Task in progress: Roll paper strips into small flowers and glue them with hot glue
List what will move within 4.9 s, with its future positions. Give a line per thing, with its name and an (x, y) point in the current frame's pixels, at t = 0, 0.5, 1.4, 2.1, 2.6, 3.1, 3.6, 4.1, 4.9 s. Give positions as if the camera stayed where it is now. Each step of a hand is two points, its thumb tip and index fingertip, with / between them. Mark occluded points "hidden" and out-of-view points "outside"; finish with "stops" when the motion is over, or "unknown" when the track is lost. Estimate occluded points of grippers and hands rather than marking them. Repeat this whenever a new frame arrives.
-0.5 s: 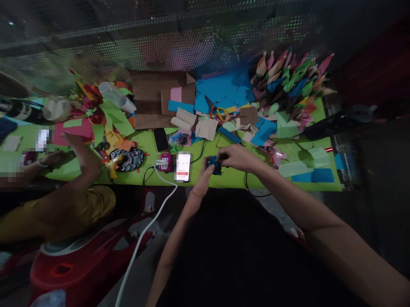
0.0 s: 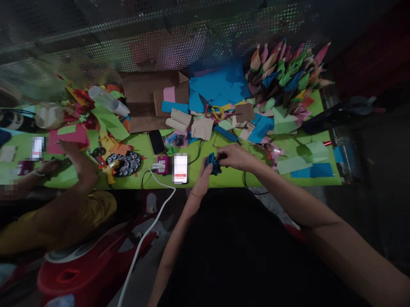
blue paper flower: (213, 164) (217, 167) (209, 184) (194, 191) (199, 179) (208, 174) (211, 169) (214, 169) (218, 178)
left hand: (211, 163)/(212, 158) (221, 172)/(215, 161) (215, 188)/(208, 176) (197, 196)/(192, 186) (204, 181)/(198, 173) (214, 178)/(206, 167) (215, 173)/(209, 163) (219, 173)/(212, 162) (222, 184)/(213, 168)
right hand: (221, 163)/(218, 165) (221, 162)/(220, 164) (212, 163)/(207, 163) (194, 184)/(192, 182) (202, 177)/(197, 176) (214, 176)/(207, 175) (225, 169)/(214, 168) (233, 165)/(223, 162) (271, 160)/(276, 160)

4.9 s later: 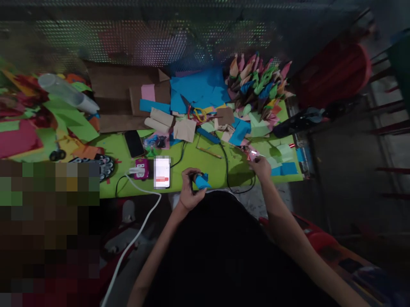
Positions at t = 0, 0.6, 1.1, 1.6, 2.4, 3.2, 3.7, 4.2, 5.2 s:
pink hot glue gun: (252, 154) (257, 156) (242, 161) (237, 165) (229, 171) (232, 171) stops
left hand: (205, 188)/(196, 172) (201, 189)/(195, 173) (198, 184)/(196, 172) (203, 186)/(198, 171) (204, 185)/(199, 169) (206, 183)/(200, 167) (207, 183)/(203, 167) (207, 185)/(203, 168) (205, 184)/(200, 168)
right hand: (248, 162)/(253, 161) (249, 160)/(255, 160) (240, 171)/(237, 170) unknown

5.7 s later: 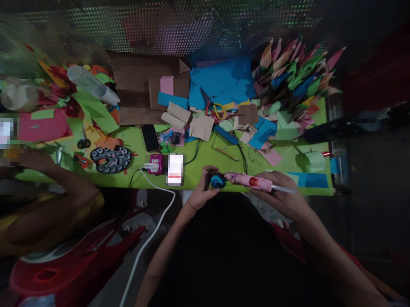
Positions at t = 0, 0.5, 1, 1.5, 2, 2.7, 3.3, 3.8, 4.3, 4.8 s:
pink hot glue gun: (253, 182) (252, 181) (250, 182) (250, 182) (252, 180) (250, 177) (250, 179) (251, 180) (252, 180) (264, 173)
right hand: (251, 188)/(252, 188) (250, 188)/(251, 187) (248, 189)/(249, 187) (248, 188)/(248, 187) (250, 186)/(251, 186) (247, 184)/(253, 188) (247, 186)/(252, 189) (250, 186)/(254, 190) (250, 187)/(252, 188) (258, 183)/(255, 181)

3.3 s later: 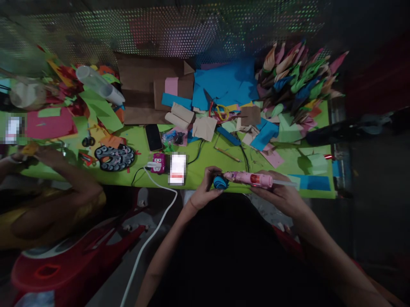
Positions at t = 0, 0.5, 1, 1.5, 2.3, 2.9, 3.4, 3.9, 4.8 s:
pink hot glue gun: (253, 179) (254, 179) (255, 180) (267, 173) (276, 169) (281, 167) stops
left hand: (224, 192)/(219, 173) (222, 191)/(217, 172) (222, 189)/(217, 171) (219, 186)/(213, 169) (215, 184)/(211, 170) (224, 190)/(216, 172) (222, 194)/(216, 177) (223, 196)/(215, 178) (225, 193)/(217, 175)
right hand: (250, 186)/(255, 189) (252, 186)/(257, 190) (253, 186)/(254, 188) (261, 184)/(257, 181) unknown

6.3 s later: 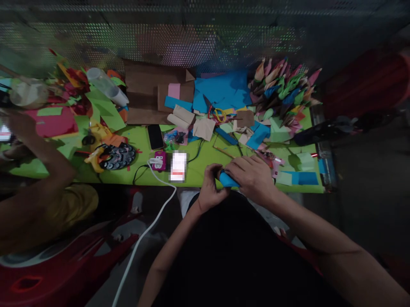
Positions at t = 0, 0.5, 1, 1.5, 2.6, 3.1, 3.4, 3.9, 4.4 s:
right hand: (227, 170)/(227, 172) (228, 169)/(229, 173) (226, 167)/(230, 172) (226, 167)/(227, 170) (224, 169)/(222, 170) (229, 166)/(228, 166) (231, 164)/(228, 166) (233, 171)/(226, 170) (236, 176)/(224, 171)

